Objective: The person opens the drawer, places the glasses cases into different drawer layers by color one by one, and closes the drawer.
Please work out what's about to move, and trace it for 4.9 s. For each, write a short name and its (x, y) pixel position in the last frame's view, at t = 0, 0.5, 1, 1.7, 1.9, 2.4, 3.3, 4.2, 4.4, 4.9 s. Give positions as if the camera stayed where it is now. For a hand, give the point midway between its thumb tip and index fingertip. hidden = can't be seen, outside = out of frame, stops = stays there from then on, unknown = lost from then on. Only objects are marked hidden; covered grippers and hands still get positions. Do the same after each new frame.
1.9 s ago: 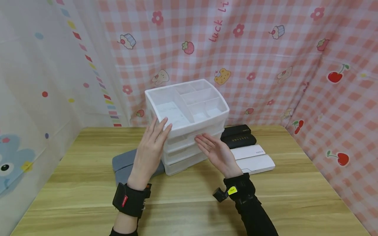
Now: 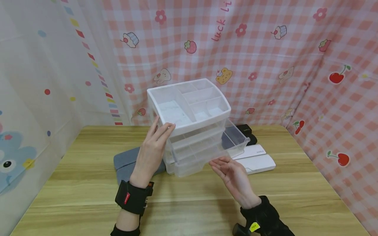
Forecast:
white glasses case with flap: (254, 165) (254, 165) (254, 165) (254, 165) (253, 165) (253, 164) (265, 156) (277, 125) (263, 116) (215, 133)
right hand: (218, 160) (220, 162) (226, 168) (249, 166) (250, 164) (251, 161) (264, 156) (280, 128) (268, 119) (222, 129)

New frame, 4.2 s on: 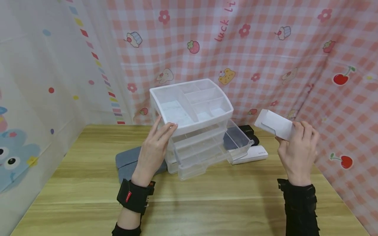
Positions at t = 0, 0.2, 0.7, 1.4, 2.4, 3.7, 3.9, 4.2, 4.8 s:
white glasses case with flap: (280, 127) (266, 117) (218, 133) (205, 147) (203, 146) (198, 137) stops
right hand: (282, 129) (270, 120) (224, 130) (210, 145) (203, 154) (236, 129) (247, 132) (246, 146) (243, 153)

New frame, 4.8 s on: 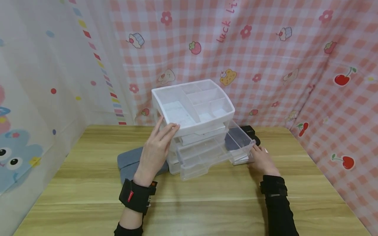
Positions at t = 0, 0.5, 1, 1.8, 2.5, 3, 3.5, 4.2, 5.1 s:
glossy white glasses case: (248, 156) (250, 157) (255, 153) (285, 128) (225, 133) (213, 143) (212, 146) (212, 146) (211, 139)
right hand: (244, 154) (245, 154) (253, 150) (276, 128) (223, 132) (212, 143) (209, 146) (209, 145) (220, 156)

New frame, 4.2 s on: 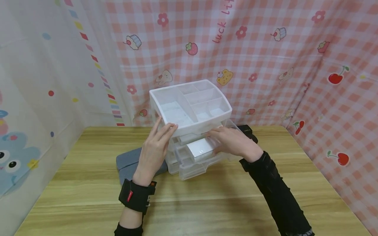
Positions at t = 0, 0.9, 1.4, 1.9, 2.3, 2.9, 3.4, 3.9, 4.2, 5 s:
clear plastic drawer: (209, 155) (209, 152) (202, 142) (197, 137) stops
clear plastic drawer: hidden hidden (195, 149) (195, 149) (195, 149) (195, 149) (196, 149) (199, 151) (202, 154) (206, 160)
right hand: (207, 144) (218, 155) (209, 141) (203, 135) (203, 138) (197, 146) (199, 145) (202, 152) (205, 157) (213, 167)

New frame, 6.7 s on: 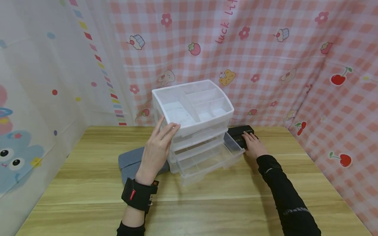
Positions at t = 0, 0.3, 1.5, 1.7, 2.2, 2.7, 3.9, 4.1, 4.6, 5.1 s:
black oval glasses case with gold lettering: (242, 142) (242, 141) (256, 131) (256, 131) (241, 135) (214, 146) (202, 155) (202, 155) (203, 154) (200, 146)
right hand: (240, 141) (239, 141) (253, 131) (252, 131) (241, 133) (216, 143) (203, 153) (204, 153) (202, 164) (197, 157)

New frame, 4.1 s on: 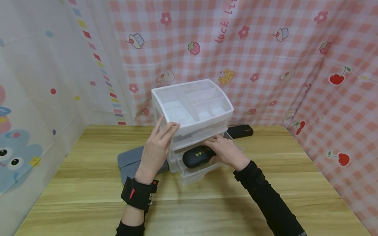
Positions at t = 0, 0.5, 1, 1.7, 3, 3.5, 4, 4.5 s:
black oval glasses case with gold lettering: (202, 155) (202, 153) (199, 145) stops
right hand: (203, 152) (202, 164) (197, 156) (203, 147) (232, 131) (231, 132) (230, 134) (233, 137)

